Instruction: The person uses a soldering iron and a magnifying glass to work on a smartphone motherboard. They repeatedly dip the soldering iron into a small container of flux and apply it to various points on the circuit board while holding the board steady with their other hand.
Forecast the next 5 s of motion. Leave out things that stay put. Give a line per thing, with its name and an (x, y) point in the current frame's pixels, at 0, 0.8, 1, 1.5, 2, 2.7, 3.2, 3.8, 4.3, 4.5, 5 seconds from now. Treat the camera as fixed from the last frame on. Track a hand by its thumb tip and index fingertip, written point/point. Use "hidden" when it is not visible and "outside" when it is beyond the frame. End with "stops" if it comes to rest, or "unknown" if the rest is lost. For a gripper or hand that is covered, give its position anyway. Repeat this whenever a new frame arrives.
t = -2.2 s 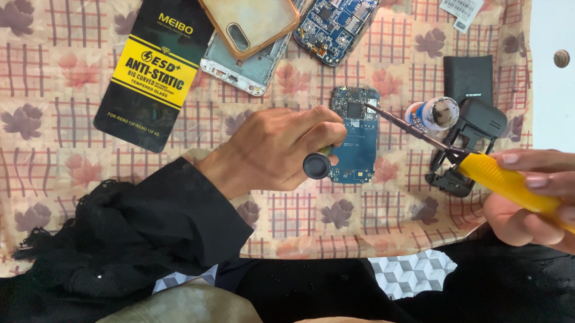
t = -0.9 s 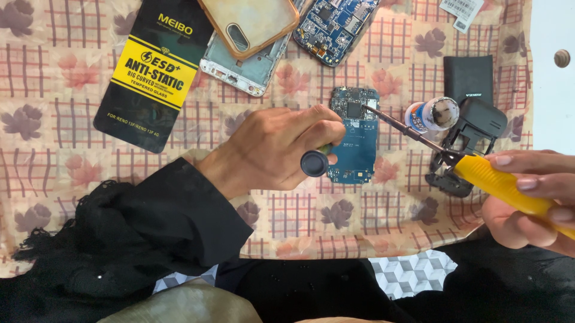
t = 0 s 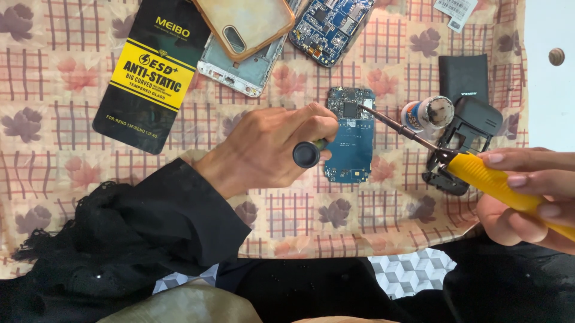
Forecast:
right hand: (514, 191)/(526, 181) (511, 203)/(523, 190) (507, 199)/(523, 190) (504, 194)/(518, 180) (519, 206)/(554, 195) (501, 196)/(531, 185) (510, 212)/(537, 199) (514, 208)/(549, 197) (503, 196)/(531, 186) (510, 206)/(537, 195) (511, 219)/(529, 205)

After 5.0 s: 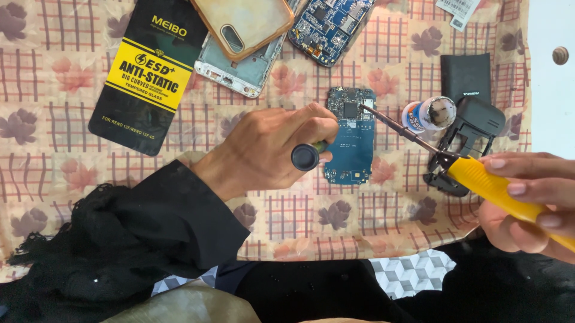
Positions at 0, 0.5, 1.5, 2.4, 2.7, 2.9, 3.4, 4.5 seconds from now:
right hand: (513, 220)/(532, 205) (521, 228)/(538, 205) (505, 218)/(526, 208) (498, 213)/(537, 206) (482, 214)/(534, 210) (481, 216)/(532, 214) (517, 213)/(536, 204) (485, 209)/(537, 198)

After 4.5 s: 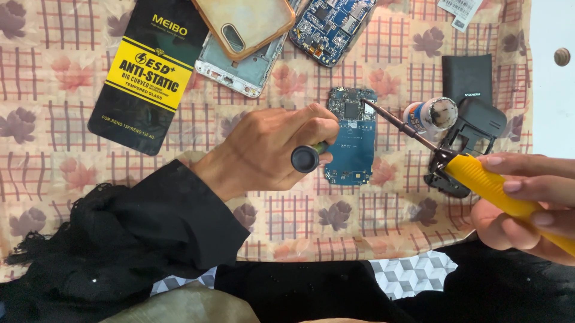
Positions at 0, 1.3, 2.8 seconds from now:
yellow-handled soldering iron: (462, 169) (462, 170) (519, 105)
green screwdriver with round black cap: (311, 154) (308, 152) (302, 135)
left hand: (331, 158)/(325, 136) (328, 156)/(325, 136) (321, 141)/(315, 124)
right hand: (484, 210)/(536, 200) (492, 209)/(536, 202) outside/(551, 91)

